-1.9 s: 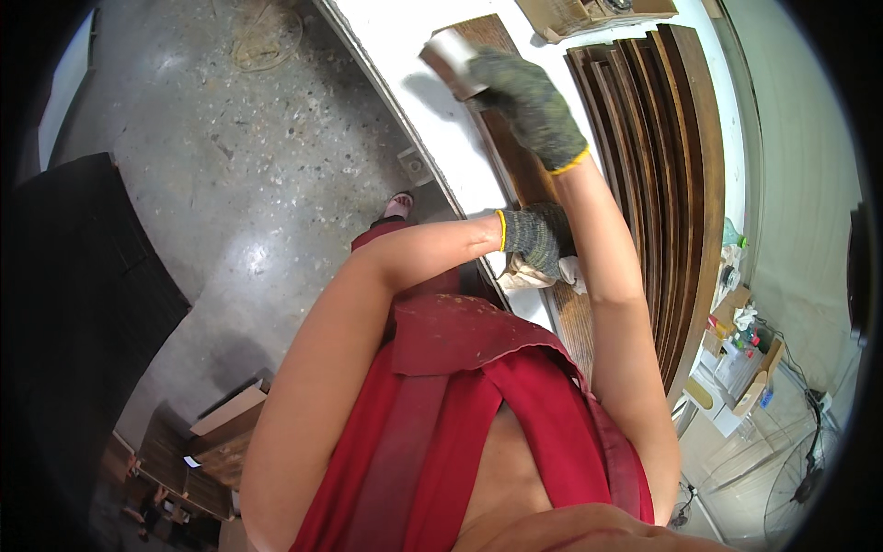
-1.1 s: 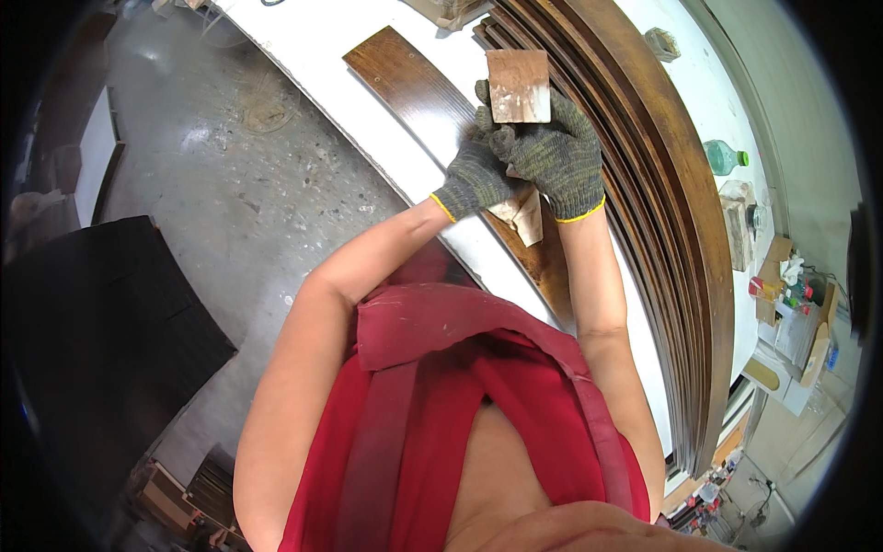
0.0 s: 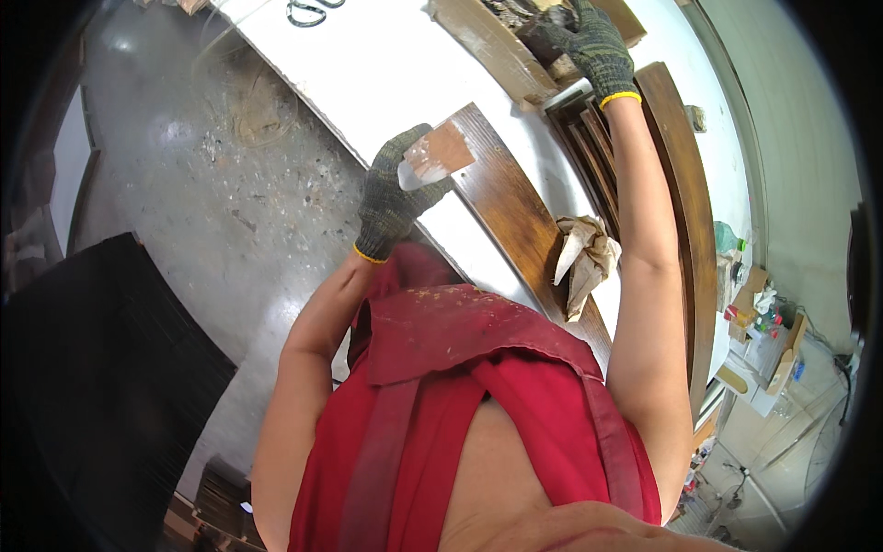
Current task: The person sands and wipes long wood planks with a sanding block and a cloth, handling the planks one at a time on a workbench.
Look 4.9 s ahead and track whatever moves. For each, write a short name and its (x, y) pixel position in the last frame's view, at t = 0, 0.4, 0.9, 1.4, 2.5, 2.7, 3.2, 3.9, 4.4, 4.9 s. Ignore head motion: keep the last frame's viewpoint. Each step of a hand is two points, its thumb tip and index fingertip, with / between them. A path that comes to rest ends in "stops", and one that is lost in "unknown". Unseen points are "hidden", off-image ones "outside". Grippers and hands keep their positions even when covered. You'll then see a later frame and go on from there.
white sanding block with brown face: (436, 156) (417, 123) (455, 141) (506, 159) stops
brown-stained glass jar: (546, 36) (550, 9) (404, 41) stops
thin metal putty spatula: hidden hidden (571, 5) (577, 25) (556, 26) (561, 39) stops
left hand: (446, 182)/(421, 131) (431, 151)/(402, 107) (460, 170)/(441, 119) (497, 180)/(498, 134) (500, 177)/(502, 130) stops
right hand: (550, 21)/outside (589, 7)/outside (417, 39)/outside (596, 26)/(586, 15) (570, 28)/(575, 27) (577, 43)/(582, 41) (570, 34)/(570, 32) (568, 24)/(570, 24) (567, 33)/(575, 36) (570, 37)/(578, 39)

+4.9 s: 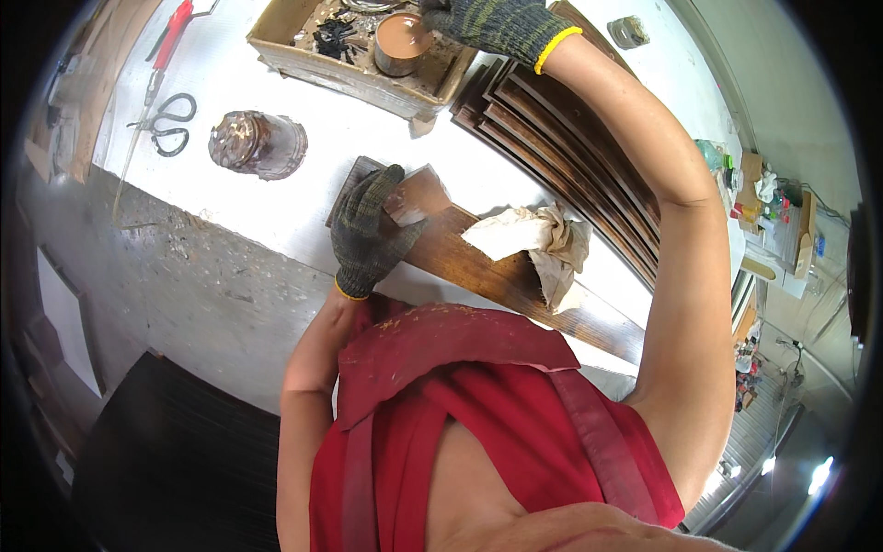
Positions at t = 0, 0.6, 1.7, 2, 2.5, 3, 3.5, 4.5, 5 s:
white sanding block with brown face: (415, 196) (413, 195) (376, 37) (384, 38) (390, 47) (381, 48) (394, 58) (389, 59) (396, 67)
thin metal putty spatula: (417, 28) (411, 16) outside (445, 10) (452, 19) (465, 58) (470, 24) (475, 46) (461, 32)
left hand: (422, 214)/(401, 171) (413, 217)/(393, 172) (394, 67)/(353, 22) (409, 73)/(363, 20) (401, 86)/(365, 27) (401, 88)/(362, 29) (403, 101)/(364, 30) (402, 105)/(360, 36) (408, 111)/(375, 45)
right hand: (434, 22)/(447, 15) outside (495, 8)/outside (506, 23)/(495, 7) (516, 31)/(499, 8) (540, 81)/(511, 51) (543, 51)/(517, 28) (539, 61)/(516, 46) (528, 72)/(511, 36)

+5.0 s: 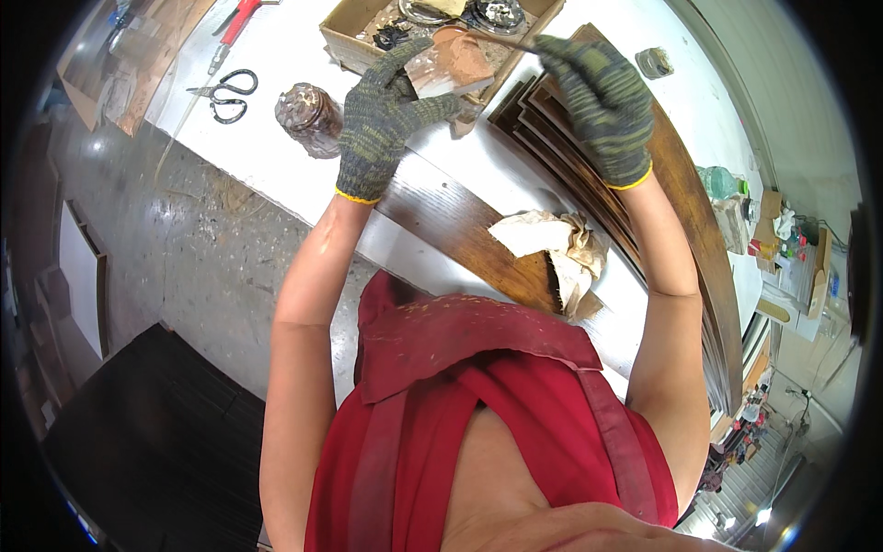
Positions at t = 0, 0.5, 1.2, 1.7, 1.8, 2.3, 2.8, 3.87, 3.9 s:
white sanding block with brown face: (447, 66) (443, 71) (456, 86) (446, 82) (436, 79) (440, 76) (445, 84) (456, 195) (456, 193)
thin metal putty spatula: (502, 40) (497, 74) (500, 63) (505, 74) (513, 86) (519, 60) (491, 82) (506, 4) (506, 3)
left hand: (454, 103)/(431, 47) (455, 111)/(421, 46) (463, 124)/(433, 54) (446, 118)/(419, 49) (444, 118)/(415, 50) (443, 112)/(414, 47) (452, 124)/(426, 61) (454, 220)/(440, 174) (454, 221)/(440, 174)
right hand: (555, 77)/(541, 46) (557, 95)/(540, 71) (567, 73)/(540, 58) (558, 90)/(540, 68) (562, 92)/(545, 71) (567, 81)/(544, 62) (549, 86)/(525, 73) (527, 6)/(535, 1) (525, 7)/(533, 2)

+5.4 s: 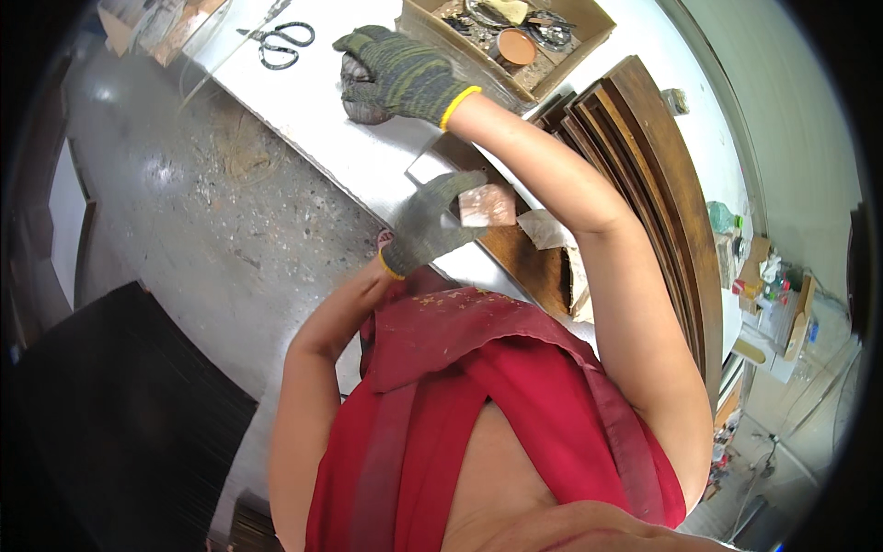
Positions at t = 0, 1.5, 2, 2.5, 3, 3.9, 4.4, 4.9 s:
white sanding block with brown face: (487, 207) (503, 243) (637, 302) (633, 301) (471, 131) (483, 123) (576, 249) (571, 251)
stained cream cloth: (556, 241) (556, 241) (578, 259) (532, 270) (519, 273) (521, 275) (405, 189) (422, 144)
left hand: (480, 227)/(477, 178) (501, 276)/(485, 223) (589, 286)/(594, 220) (549, 273)/(555, 248) (526, 261)/(539, 243) (534, 268)/(542, 249) (421, 162)/(420, 146) (437, 107)/(424, 91)
right hand: (344, 102)/(339, 40) (506, 280)/(522, 231) (611, 320)/(624, 311) (635, 322)/(635, 279) (461, 149)/(485, 109) (474, 138)/(494, 95) (569, 261)/(588, 241) (563, 262)/(585, 240)

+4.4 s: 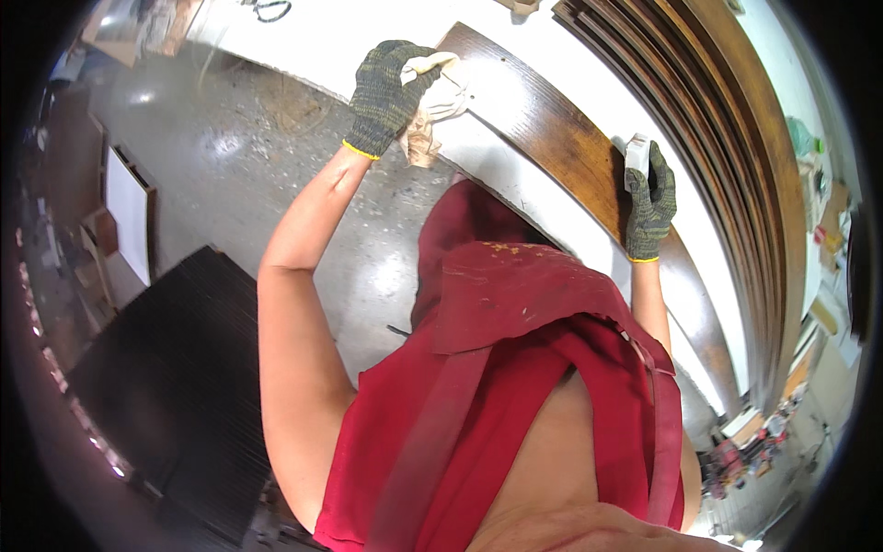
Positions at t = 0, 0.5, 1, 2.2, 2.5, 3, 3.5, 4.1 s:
stained cream cloth: (433, 102) (454, 56) (363, 108) (458, 52) (377, 154) (434, 88) (455, 68) (369, 106)
left hand: (437, 68)/(432, 53) (450, 14)/(434, 2) (366, 70)/(369, 65) (456, 44)/(456, 18) (385, 131)/(386, 110) (435, 61)/(424, 44) (460, 34)/(452, 18) (374, 68)/(369, 56)

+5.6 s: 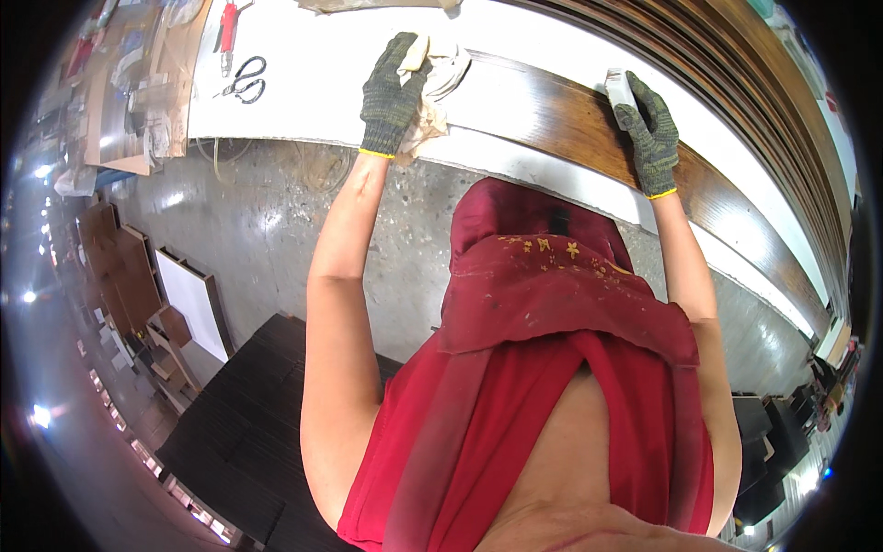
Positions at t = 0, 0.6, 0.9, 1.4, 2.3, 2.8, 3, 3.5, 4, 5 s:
white sanding block with brown face: (620, 91) (623, 75) (623, 75) (464, 23) (437, 22) (596, 77) (575, 66) (659, 111) (742, 183) (789, 243)
stained cream cloth: (437, 80) (425, 107) (517, 164) (553, 165) (539, 172) (542, 167) (539, 174) (602, 226) (649, 253) (713, 268)
left hand: (424, 75)/(414, 40) (411, 100)/(409, 74) (503, 172)/(523, 141) (542, 155)/(562, 132) (540, 158)/(559, 138) (524, 159)/(558, 147) (521, 167)/(545, 158) (582, 218)/(597, 200) (634, 243)/(647, 226) (705, 258)/(719, 244)
right hand: (618, 106)/(629, 78) (623, 93)/(632, 68) (622, 93)/(632, 67) (460, 42)/(478, 6) (432, 42)/(458, 17) (581, 84)/(616, 64) (560, 74)/(593, 56) (646, 117)/(673, 105) (735, 183)/(754, 181) (786, 240)/(796, 248)

